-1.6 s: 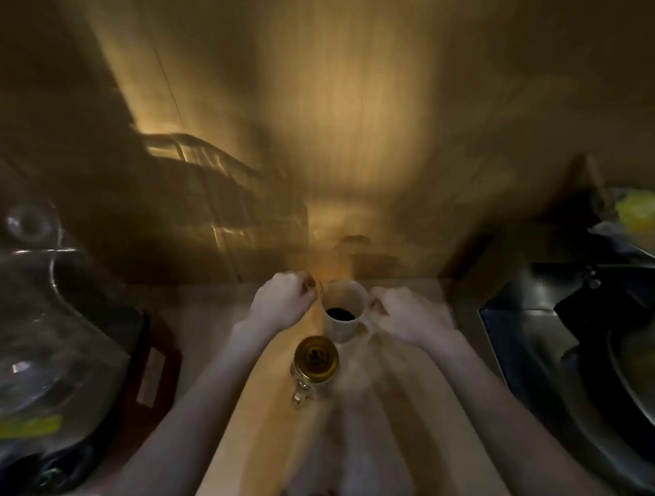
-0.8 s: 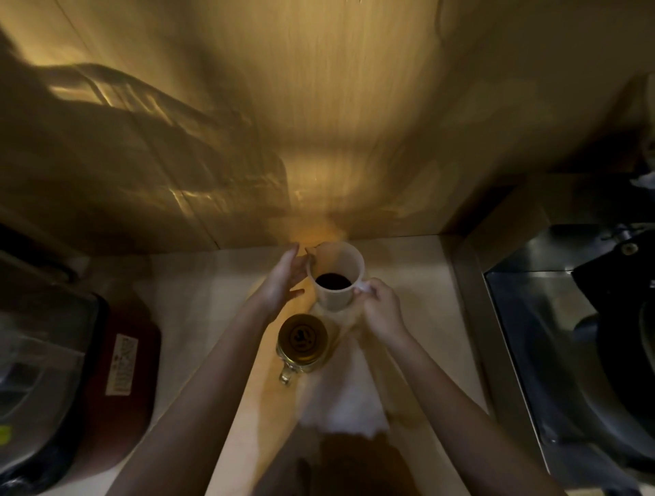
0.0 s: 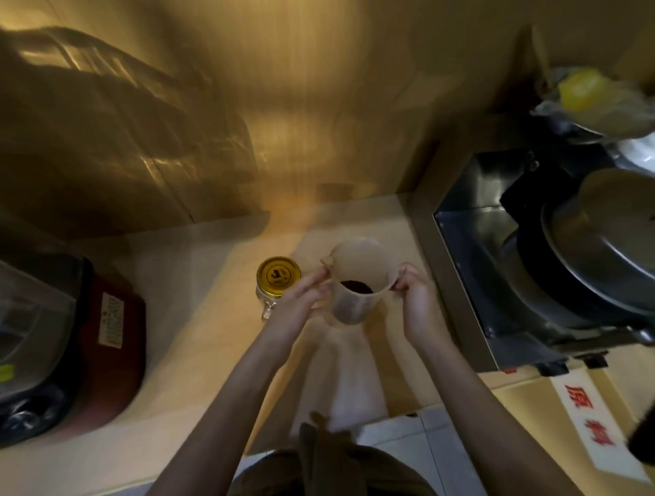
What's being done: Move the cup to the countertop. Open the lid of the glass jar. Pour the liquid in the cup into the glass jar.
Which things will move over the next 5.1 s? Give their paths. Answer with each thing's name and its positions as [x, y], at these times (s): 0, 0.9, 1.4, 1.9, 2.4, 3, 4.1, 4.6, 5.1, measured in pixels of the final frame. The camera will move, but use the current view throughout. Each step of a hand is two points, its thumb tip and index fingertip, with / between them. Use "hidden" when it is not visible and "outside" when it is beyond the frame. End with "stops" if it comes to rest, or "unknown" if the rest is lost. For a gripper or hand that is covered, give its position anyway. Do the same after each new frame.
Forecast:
translucent plastic measuring cup: [359, 280] [350, 322] [350, 322] [350, 322] [350, 322] [350, 322] [345, 311] [350, 282] [345, 254]
gold metal jar lid: [278, 275] [278, 275] [277, 276] [298, 252] [317, 263] [321, 274] [317, 280] stops
left hand: [325, 292]/[329, 264] [299, 317]/[305, 300] [304, 314]/[253, 272] [297, 305]/[260, 277] [297, 308]/[260, 278] [297, 306]/[261, 279] [283, 301]/[255, 285] [258, 300]/[278, 320] [252, 276]/[256, 303]
right hand: [398, 288]/[401, 283] [391, 298]/[381, 305] [263, 299]/[270, 241] [284, 261]/[290, 232] [313, 284]/[316, 240] [329, 275]/[326, 251] [369, 310]/[369, 338] [372, 270]/[380, 295] [375, 219]/[374, 253]

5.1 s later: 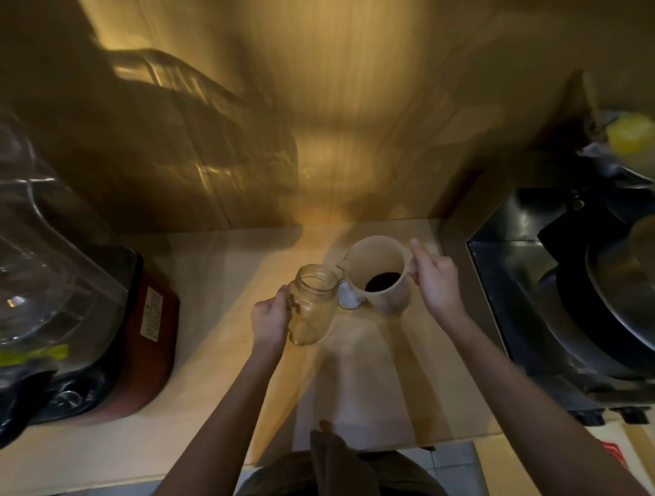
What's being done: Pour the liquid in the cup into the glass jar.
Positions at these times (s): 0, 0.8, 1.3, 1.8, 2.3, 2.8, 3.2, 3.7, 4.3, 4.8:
translucent plastic measuring cup: [380, 273] [365, 209] [370, 180] [367, 165] [370, 153] [369, 145] [366, 143] [367, 137] stops
glass jar with handle: [312, 304] [319, 278] [333, 257] [334, 247] [336, 242] stops
left hand: [286, 285]/[288, 312] [293, 234]/[293, 265] [299, 219]/[293, 256] [299, 212]/[301, 245] [299, 208]/[305, 242] [300, 206]/[307, 238] [297, 204]/[301, 236] [296, 205]/[300, 237] stops
right hand: [413, 241]/[409, 274] [353, 156]/[387, 192] [351, 121]/[391, 156] [346, 113]/[386, 144] [345, 102]/[386, 133] [342, 102]/[383, 129] [338, 98]/[379, 128] [335, 99]/[376, 130] [333, 105]/[369, 133] [332, 109]/[369, 136]

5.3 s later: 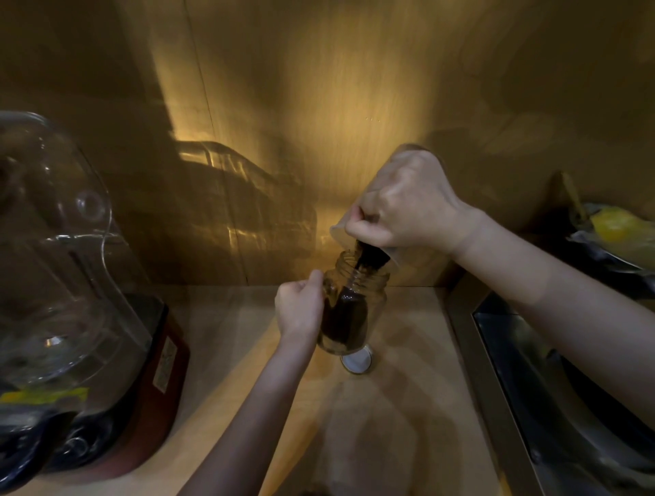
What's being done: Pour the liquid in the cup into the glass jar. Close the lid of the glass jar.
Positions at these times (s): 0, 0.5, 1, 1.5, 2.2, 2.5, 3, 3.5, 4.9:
translucent plastic measuring cup: [383, 210] [385, 204] [389, 197] [385, 194] [382, 189] [386, 181] [378, 192] [379, 248] [335, 291]
glass jar with handle: [352, 305] [352, 303] [352, 302] [354, 303] [353, 302] [352, 301] [349, 302] [338, 318] [324, 364]
left hand: [318, 273]/[322, 298] [317, 271]/[321, 299] [318, 272]/[326, 302] [318, 270]/[322, 302] [319, 268]/[325, 295] [318, 270]/[326, 296] [316, 271]/[328, 301] [309, 288]/[315, 315] [296, 356]/[299, 370]
right hand: [353, 199]/[379, 219] [352, 197]/[376, 214] [351, 195]/[379, 214] [349, 196]/[379, 214] [348, 202]/[379, 218] [352, 196]/[384, 216] [343, 212]/[375, 225] [376, 209]/[398, 239] [347, 372]/[359, 336]

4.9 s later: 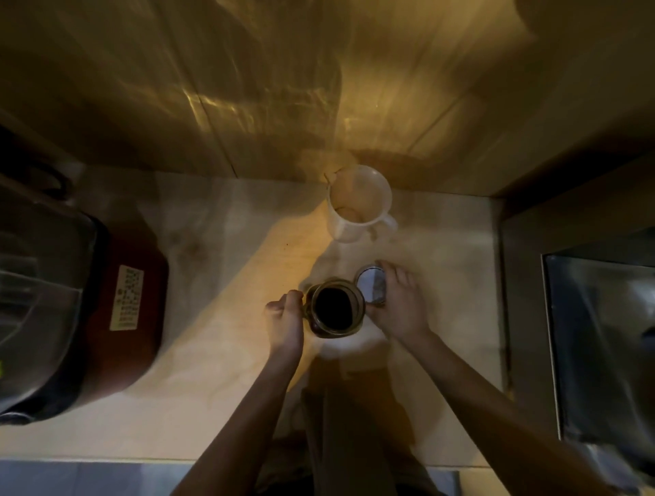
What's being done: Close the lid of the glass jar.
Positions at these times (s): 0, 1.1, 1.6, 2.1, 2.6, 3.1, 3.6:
glass jar with handle: [334, 308] [323, 318] [313, 322] [314, 321] [319, 320] stops
gold metal jar lid: [372, 283] [355, 301] [328, 305] [330, 309] stops
left hand: [298, 292]/[301, 315] [337, 352]/[317, 280] [334, 355]/[313, 279] [335, 345]/[313, 278] [337, 352]/[317, 281] [337, 351]/[316, 281] [335, 347]/[316, 281]
right hand: [360, 303]/[380, 260] [344, 347]/[333, 262] [320, 343]/[311, 282] [296, 323]/[333, 292] [319, 344]/[360, 309] [339, 333]/[356, 294] [325, 331]/[367, 307]

